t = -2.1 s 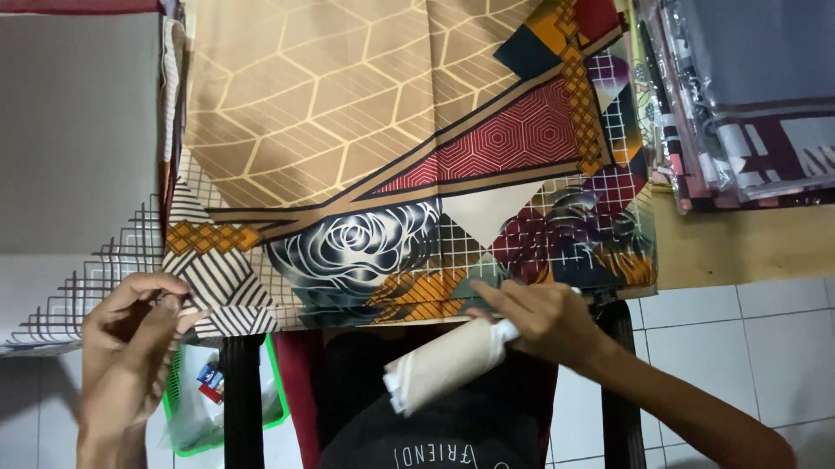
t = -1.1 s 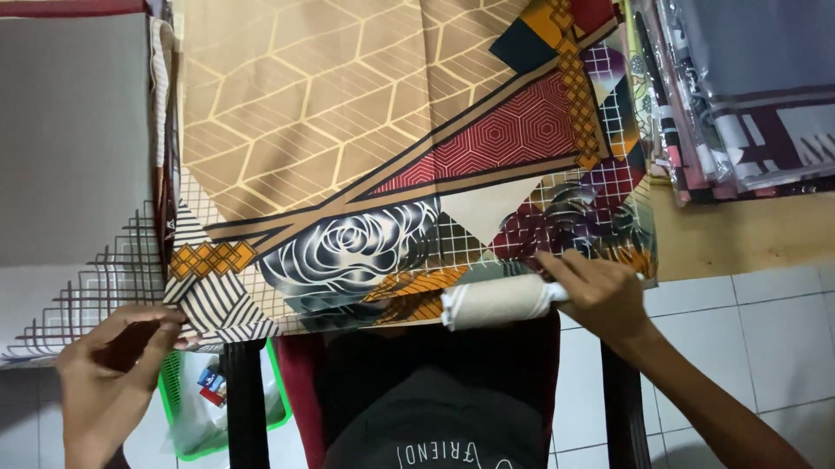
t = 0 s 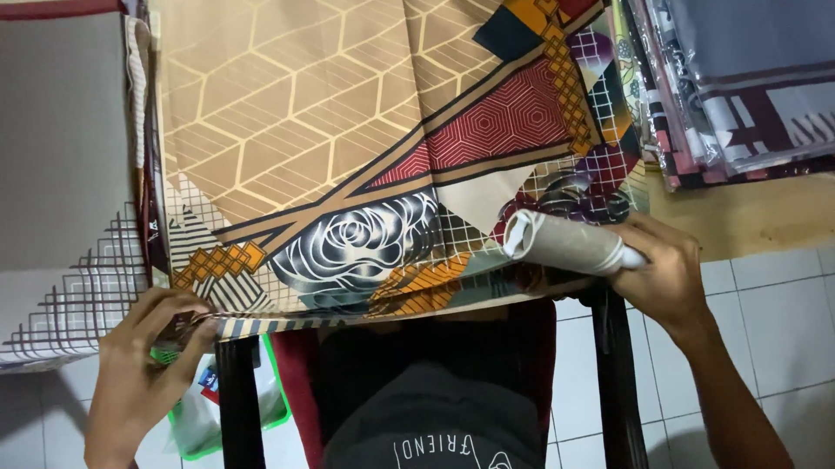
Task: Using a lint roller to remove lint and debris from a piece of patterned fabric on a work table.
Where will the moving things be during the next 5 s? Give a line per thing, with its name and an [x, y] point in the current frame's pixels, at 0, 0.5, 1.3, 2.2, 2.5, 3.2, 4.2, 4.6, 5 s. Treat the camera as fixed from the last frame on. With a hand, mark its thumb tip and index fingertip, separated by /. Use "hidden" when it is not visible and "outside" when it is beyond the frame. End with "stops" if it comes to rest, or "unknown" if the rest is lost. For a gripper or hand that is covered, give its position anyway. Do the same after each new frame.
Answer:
white lint roller: [571, 245] [564, 265] [569, 276] [646, 174] [649, 141] [633, 156] [597, 121] outside outside
tan patterned fabric with rose print: [397, 96] [397, 97] [396, 96] [390, 95] [389, 90] [391, 99] [402, 101] [412, 113] [429, 133]
left hand: [215, 326]/[211, 312] [206, 344]/[204, 330] [194, 347]/[192, 332] [167, 322]/[152, 308] [146, 316]/[126, 309] [175, 325]/[175, 304] [196, 306]/[166, 282] [200, 310]/[187, 288] [229, 332]/[227, 320]
right hand: [599, 257]/[595, 233] [606, 277]/[604, 243] [609, 263]/[612, 252] [615, 218]/[649, 226] [621, 188]/[636, 189] [639, 204]/[646, 180] [607, 151]/[607, 131] outside outside

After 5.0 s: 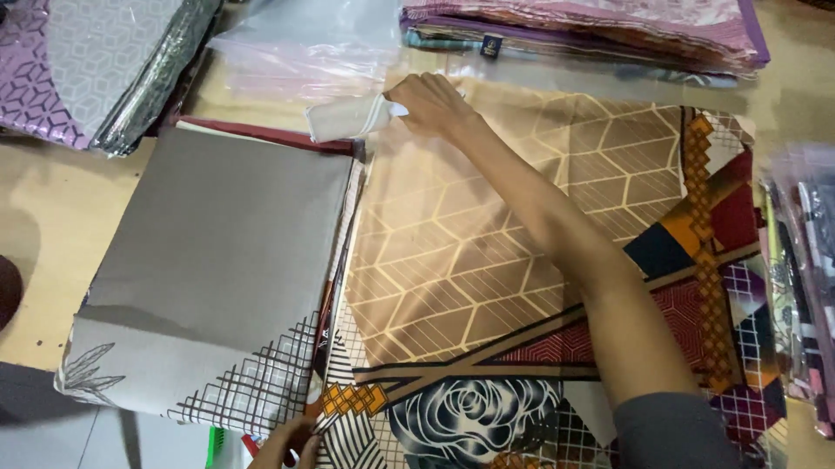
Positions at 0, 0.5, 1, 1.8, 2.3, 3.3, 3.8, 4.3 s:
white lint roller: [355, 117] [351, 100] [411, 94] [665, 439] [632, 448] [737, 349] [770, 349] [783, 399]
left hand: [320, 438]/[318, 421] [317, 464]/[321, 451] [385, 414]/[363, 365] [501, 454]/[513, 372] [502, 456]/[519, 377] [544, 329]/[563, 256] [542, 324]/[560, 251] [551, 334]/[567, 248]
right hand: [412, 106]/[396, 105] [388, 106]/[388, 101] [432, 149]/[445, 150] outside outside [706, 398]/[726, 403] [737, 393]/[755, 395] [749, 442]/[777, 446]

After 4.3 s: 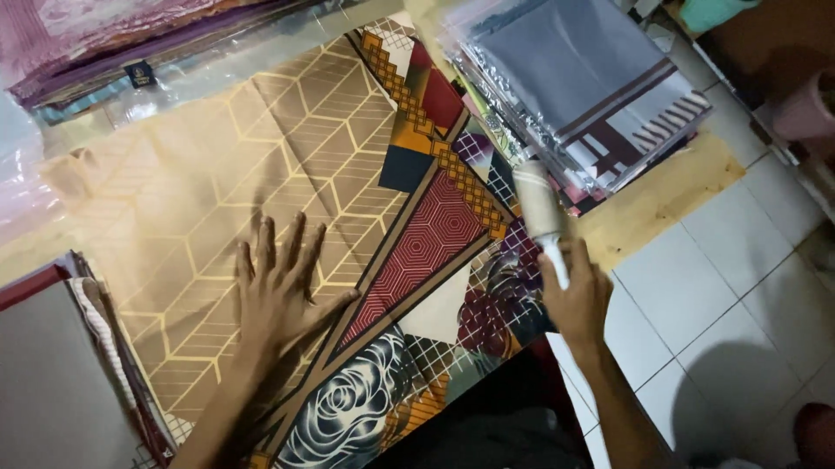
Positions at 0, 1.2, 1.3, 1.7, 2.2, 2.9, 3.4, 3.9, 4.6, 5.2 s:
white lint roller: [541, 212] [496, 322] [447, 357] [523, 315] [587, 289] [469, 261] [319, 390] [280, 363] outside outside
left hand: [353, 298]/[320, 220] [404, 355]/[379, 265] [403, 356]/[380, 266] [403, 356]/[378, 267] [405, 358]/[378, 267] [254, 246]/[209, 197] [241, 249]/[205, 203] [233, 246]/[179, 198] [220, 250]/[179, 195] [211, 255]/[174, 203]
right hand: [541, 258]/[556, 247] [504, 377]/[519, 362] [475, 408]/[477, 393] [538, 373]/[532, 372] [592, 342]/[584, 330] [491, 317]/[486, 302] [371, 375]/[366, 365] [337, 342]/[340, 334] [350, 443]/[340, 446] outside

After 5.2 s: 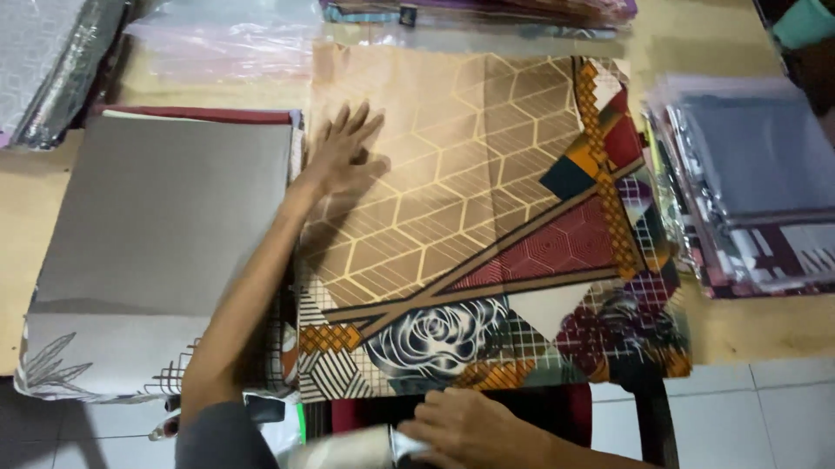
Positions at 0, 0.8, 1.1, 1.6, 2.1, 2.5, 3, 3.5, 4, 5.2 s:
white lint roller: [350, 452] [606, 343] [454, 362] [539, 341] [643, 302] [572, 245] [539, 246] [538, 240] [527, 265] [653, 323]
left hand: [390, 164]/[383, 114] [394, 305]/[384, 254] [404, 308]/[392, 252] [405, 311]/[391, 253] [421, 286]/[397, 232] [464, 264]/[461, 198] [463, 262]/[460, 196] [463, 258]/[460, 195] [461, 260]/[462, 191] [468, 273]/[465, 189]
right hand: [411, 457]/[407, 432] [598, 384]/[583, 394] [472, 410]/[469, 428] [544, 399]/[541, 413] [640, 360]/[624, 363] [576, 297]/[589, 289] [539, 292]/[556, 287] [542, 290]/[552, 286] [539, 318]/[553, 295] [638, 372]/[666, 361]

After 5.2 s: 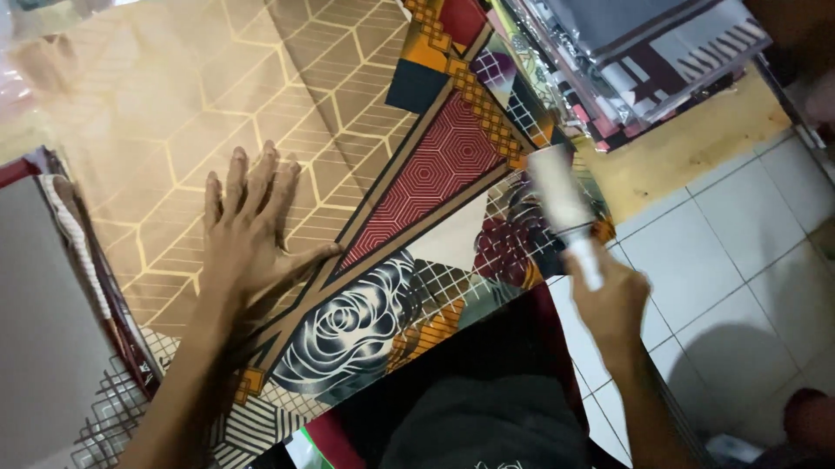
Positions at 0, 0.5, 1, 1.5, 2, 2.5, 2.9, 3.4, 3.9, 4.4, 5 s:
white lint roller: [564, 202] [514, 256] [462, 280] [451, 172] [372, 387] [340, 362] [294, 249] [354, 190] [429, 377] [433, 307] [383, 181]
left hand: [337, 252]/[293, 155] [370, 314]/[355, 201] [370, 316]/[357, 205] [259, 201]/[244, 153] [252, 196]/[242, 152] [236, 195]/[237, 152] [244, 191]/[241, 153] [253, 200]/[245, 159] [308, 189]/[311, 143] [321, 196]/[306, 150] [363, 212]/[326, 158]
right hand: [566, 258]/[588, 234] [524, 312]/[532, 305] [489, 342]/[492, 320] [481, 233]/[484, 227] [416, 351]/[421, 339] [401, 331]/[386, 325] [353, 244]/[348, 229] [421, 197]/[409, 184] [476, 334]/[453, 330] [480, 290]/[477, 277] [430, 234]/[416, 230]

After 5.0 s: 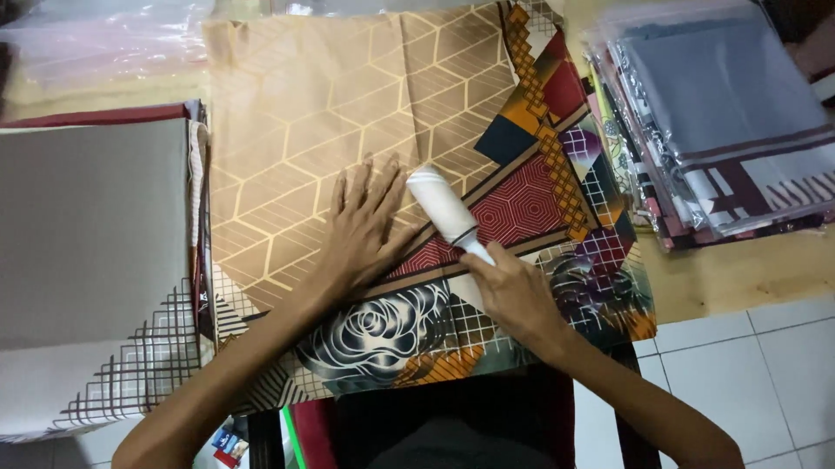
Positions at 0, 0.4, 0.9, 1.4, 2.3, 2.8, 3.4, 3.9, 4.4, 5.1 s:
white lint roller: [447, 211] [571, 179] [510, 219] [462, 287] [551, 311] [489, 336] [598, 317] [634, 298] [460, 212] [453, 215]
left hand: [422, 231]/[407, 176] [418, 234]/[404, 176] [418, 237]/[404, 175] [435, 302]/[423, 241] [443, 334]/[426, 269] [443, 333]/[429, 269] [445, 335]/[430, 269] [442, 336]/[428, 272] [409, 219]/[392, 155] [410, 213]/[389, 154]
right hand: [473, 272]/[462, 264] [571, 237]/[560, 237] [519, 287]/[503, 279] [483, 360]/[468, 340] [558, 383]/[547, 365] [501, 415]/[489, 404] [589, 389]/[581, 377] [630, 362]/[618, 347] [479, 273]/[465, 263] [471, 276]/[453, 268]

